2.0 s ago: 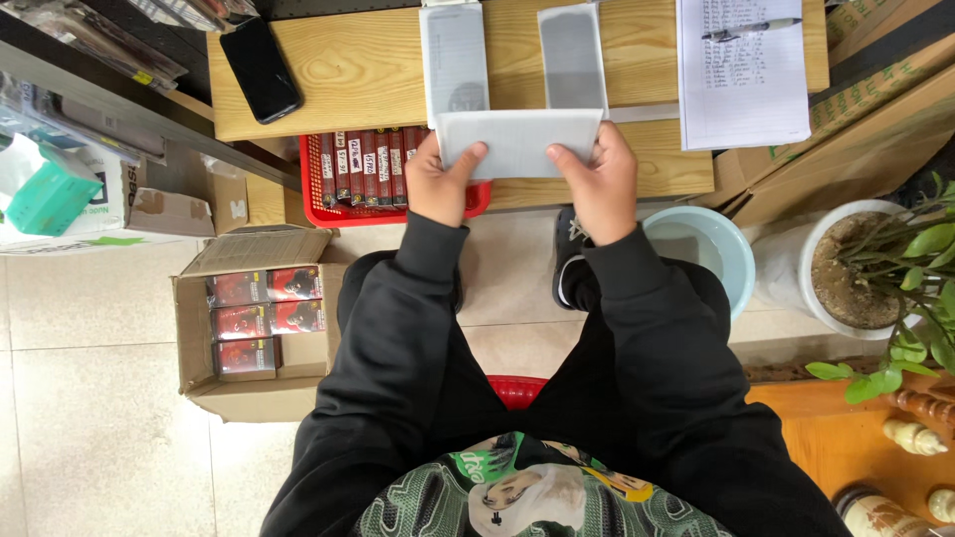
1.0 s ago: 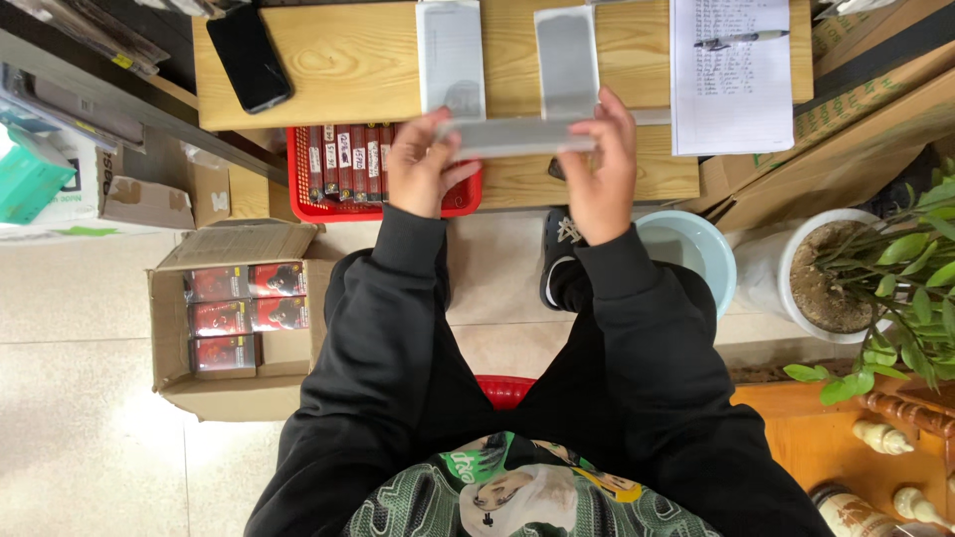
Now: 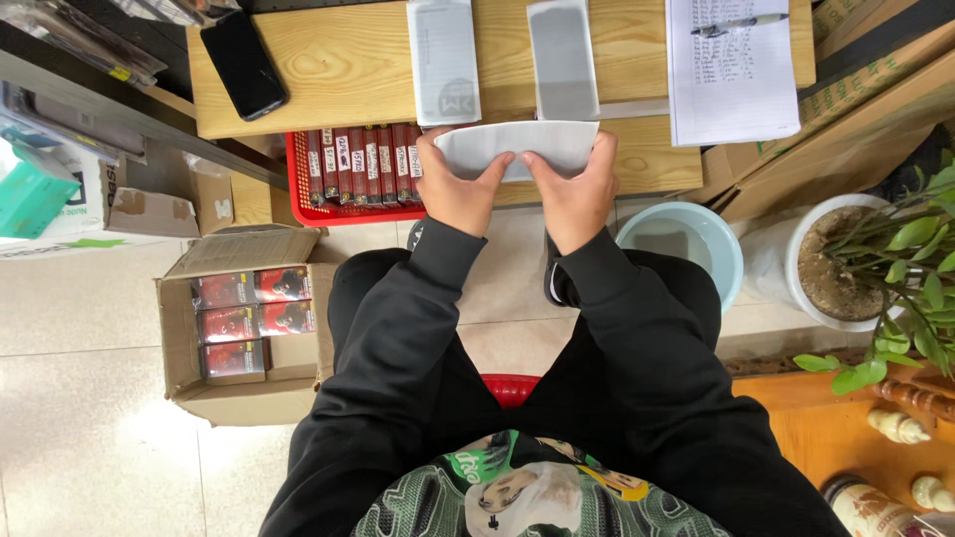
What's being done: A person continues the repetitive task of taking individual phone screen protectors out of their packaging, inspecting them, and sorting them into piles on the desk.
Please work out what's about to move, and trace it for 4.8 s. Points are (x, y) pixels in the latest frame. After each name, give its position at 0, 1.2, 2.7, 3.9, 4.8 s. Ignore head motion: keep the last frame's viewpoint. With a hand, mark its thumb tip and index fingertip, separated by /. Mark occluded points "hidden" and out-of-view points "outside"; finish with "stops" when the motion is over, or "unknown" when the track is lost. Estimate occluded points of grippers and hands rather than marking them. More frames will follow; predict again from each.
screen protector in white sleeve: (516, 149) (483, 125) (433, 51) (423, 40) (423, 40)
white paper sleeve: (563, 60) (563, 60) (572, 63) (435, 130) (485, 134)
left hand: (513, 164)/(452, 140) (470, 143)/(453, 120) (483, 112)/(428, 80) (371, 90)/(469, 78) (433, 90)/(528, 117)
right hand: (523, 161)/(579, 150) (506, 172)/(503, 161) (568, 91)/(591, 88) (555, 124)/(559, 132) (481, 204)/(486, 201)

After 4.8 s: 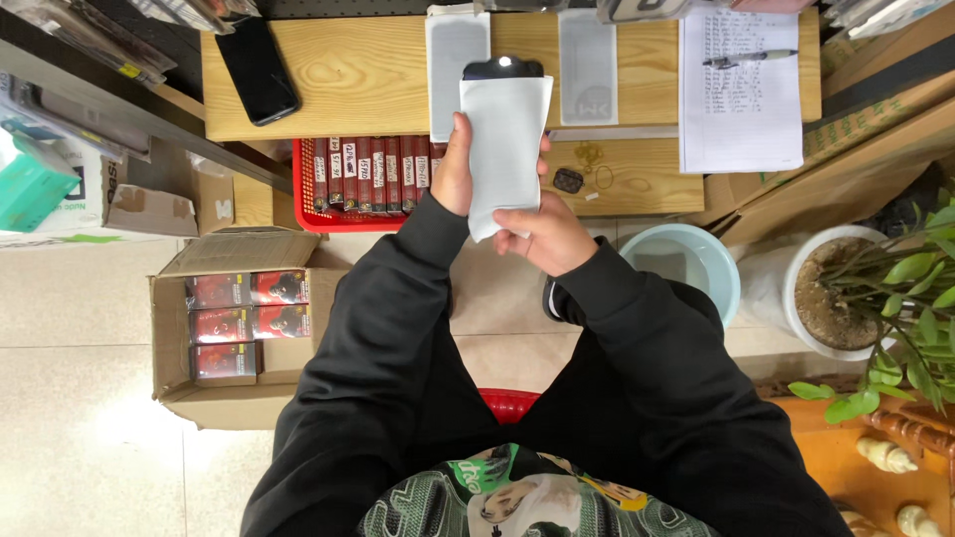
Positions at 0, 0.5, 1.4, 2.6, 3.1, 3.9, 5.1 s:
white paper sleeve: (504, 155) (544, 219) (543, 299) (500, 196) (446, 158) (473, 177) (464, 165)
black screen protector with eagle logo: (503, 70) (561, 122) (557, 199) (504, 198) (450, 159) (475, 179) (466, 163)
left hand: (454, 108)/(545, 138) (500, 170)/(591, 190) (508, 188)/(597, 210) (464, 149)/(536, 155) (397, 117)/(473, 112) (426, 126)/(513, 132) (416, 117)/(496, 125)
right hand: (492, 221)/(498, 219) (641, 156)/(575, 115) (615, 134)/(559, 114) (524, 235)/(499, 171) (470, 303)/(440, 250) (498, 281)/(459, 234) (470, 304)/(438, 258)

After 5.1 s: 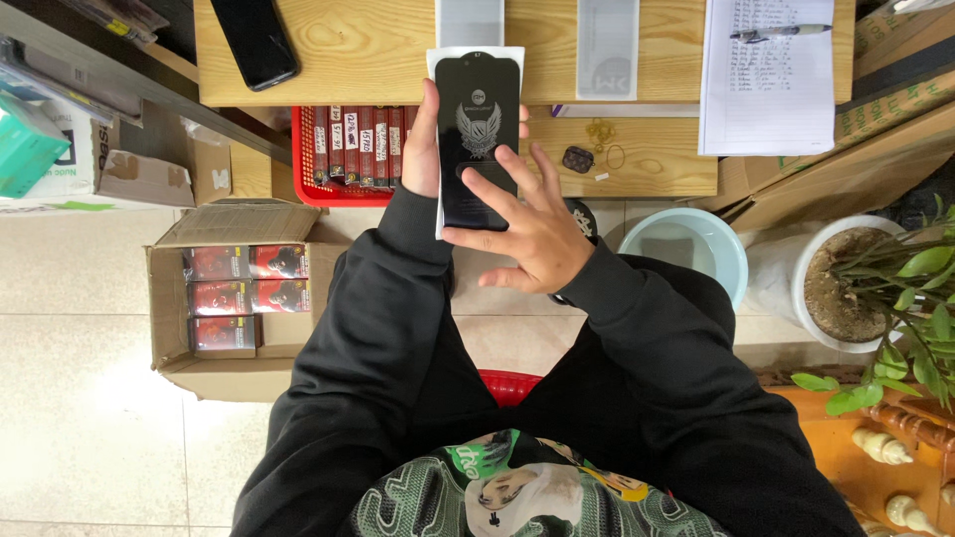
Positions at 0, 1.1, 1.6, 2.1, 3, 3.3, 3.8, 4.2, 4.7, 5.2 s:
white paper sleeve: (476, 142) (514, 189) (505, 180) (479, 135) (422, 87) (439, 99) (446, 103) (440, 106) (456, 135) (515, 184)
black screen protector with eagle logo: (477, 140) (522, 192) (511, 181) (489, 142) (428, 89) (448, 99) (449, 104) (446, 106) (488, 123) (530, 185)
left hand: (425, 88)/(511, 100) (512, 147)/(547, 133) (475, 137)/(540, 138) (440, 94)/(515, 81) (355, 55)/(422, 19) (382, 59)/(410, 11) (380, 60)/(422, 12) (384, 61)/(415, 9) (458, 84)/(483, 35) (543, 157)/(556, 106)
right hand: (477, 289)/(445, 240) (523, 219)/(507, 136) (560, 173)/(561, 97) (535, 194)/(536, 118) (521, 231)/(490, 170) (488, 257)/(462, 198) (515, 243)/(482, 194) (511, 261)/(482, 203) (502, 278)/(466, 228) (563, 205)/(531, 142)

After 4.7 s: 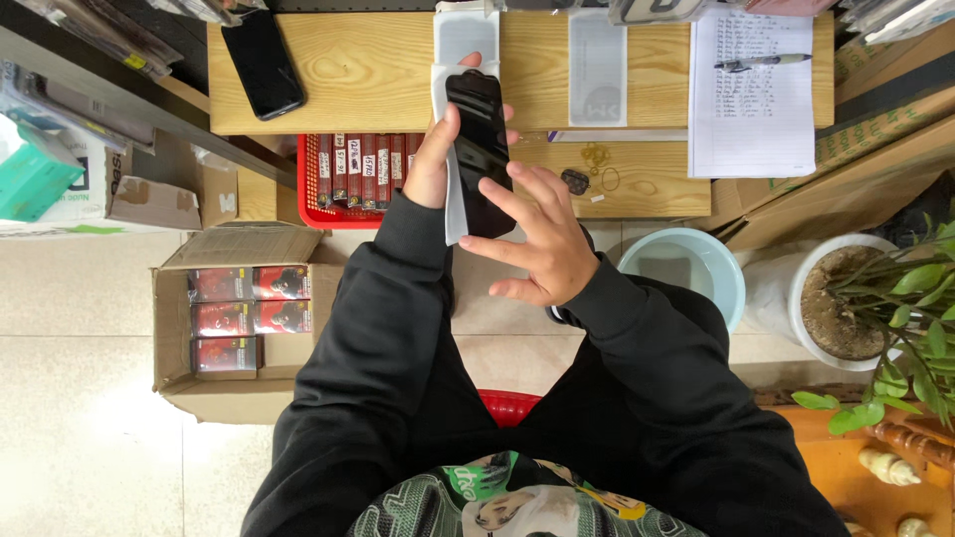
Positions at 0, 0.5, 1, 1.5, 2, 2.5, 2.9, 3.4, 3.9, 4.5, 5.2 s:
white paper sleeve: (451, 161) (508, 207) (522, 173) (503, 160) (494, 156) (504, 161) (497, 159) (493, 155) (508, 158) (505, 212) (521, 209)
black screen protector with eagle logo: (480, 149) (522, 207) (535, 190) (583, 185) (596, 191) (584, 182) (581, 181) (594, 193) (591, 177) (536, 178) (549, 197)
left hand: (452, 114)/(476, 68) (534, 181)/(547, 132) (559, 214)/(521, 114) (539, 192)/(504, 107) (519, 172)/(504, 129) (536, 181)/(519, 126) (530, 173)/(504, 119) (524, 167)/(498, 119) (532, 173)/(515, 125) (509, 170)/(558, 161) (527, 173)/(554, 188)
right hand: (496, 297)/(460, 248) (553, 226)/(523, 167) (566, 191)/(546, 136) (650, 157)/(584, 114) (669, 155)/(578, 114) (651, 129)/(574, 112) (632, 142)/(577, 114) (660, 137)/(585, 113) (655, 130)/(597, 97) (591, 149)/(572, 119) (575, 196)/(596, 134)

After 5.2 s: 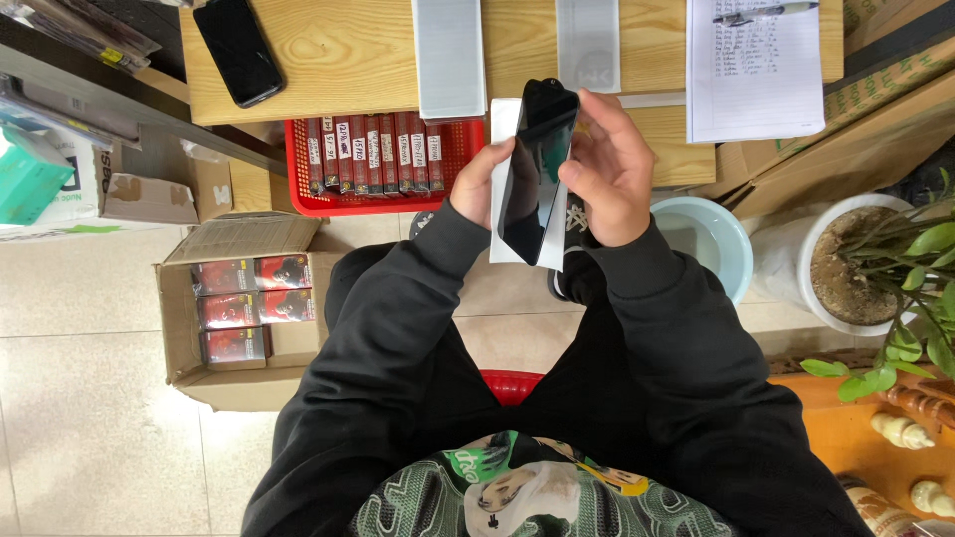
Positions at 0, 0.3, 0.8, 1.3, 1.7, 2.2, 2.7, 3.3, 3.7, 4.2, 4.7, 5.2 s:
white paper sleeve: (510, 186) (508, 189) (510, 249) (515, 246) (505, 237) (507, 246) (520, 266) (532, 187) (551, 212) (555, 257) (552, 201) (534, 186)
black screen protector with eagle logo: (537, 172) (541, 167) (525, 162) (520, 161) (531, 160) (534, 176) (564, 205) (671, 143) (685, 136) (651, 140) (562, 125) (532, 113)
left hand: (514, 148)/(544, 162) (509, 148)/(546, 148) (485, 142)/(554, 136) (479, 141)/(553, 141) (488, 149)/(555, 143) (499, 155)/(560, 159) (531, 181)/(573, 184) (523, 176)/(522, 180) (552, 215)/(536, 220) (568, 240)/(574, 240) (546, 176)/(549, 180) (529, 161)/(536, 163)
right hand: (563, 169)/(581, 101) (581, 162)/(589, 92) (570, 139)/(565, 81) (563, 120)/(544, 97) (585, 130)/(583, 85) (587, 161)/(584, 100) (620, 180)/(531, 140) (785, 88)/(653, 61) (807, 95)/(676, 48) (756, 96)/(632, 47) (610, 114)/(527, 119) (579, 129)/(545, 121)

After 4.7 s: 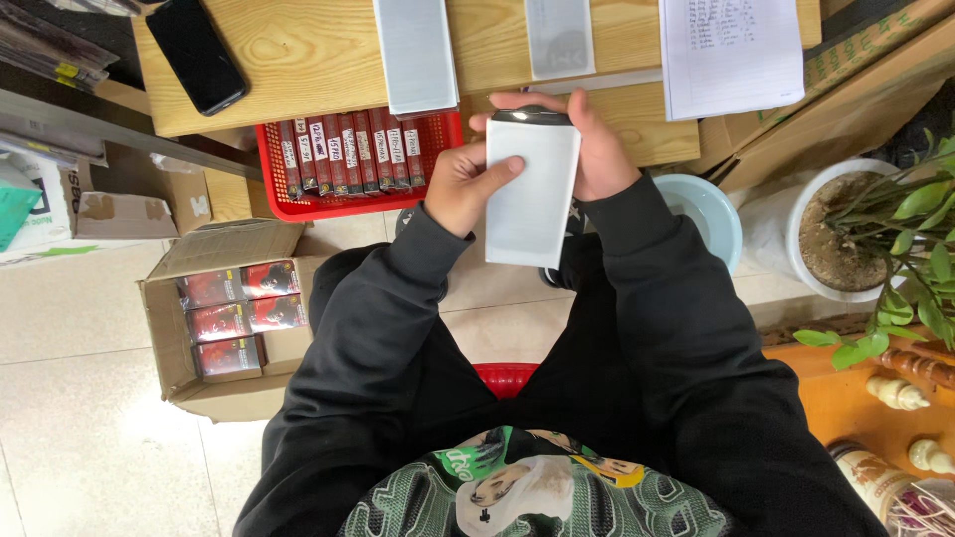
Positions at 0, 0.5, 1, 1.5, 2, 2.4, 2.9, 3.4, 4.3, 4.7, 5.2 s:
white paper sleeve: (530, 192) (509, 180) (457, 116) (492, 103) (496, 95) (495, 88) (474, 88) (502, 90) (488, 82) (488, 57) (398, 31)
black screen protector with eagle logo: (531, 115) (501, 104) hidden hidden hidden hidden hidden hidden hidden hidden hidden
left hand: (521, 168)/(524, 172) (503, 153)/(510, 155) (433, 106)/(420, 84) (479, 119)/(435, 98) (475, 103)/(447, 101) (435, 99)/(447, 89) (420, 95)/(401, 53) (481, 115)/(439, 96) (445, 89)/(436, 97) (432, 86)/(403, 62) (398, 61)/(397, 43)
right hand: (578, 101)/(495, 111) (547, 119)/(514, 112) (493, 176)/(496, 178) (507, 124)/(547, 93) (512, 108)/(548, 90) (549, 98)/(547, 68) (525, 129)/(531, 74) (526, 108)/(552, 78) (542, 92)/(552, 110) (540, 100)/(532, 87) (515, 94)/(526, 72)

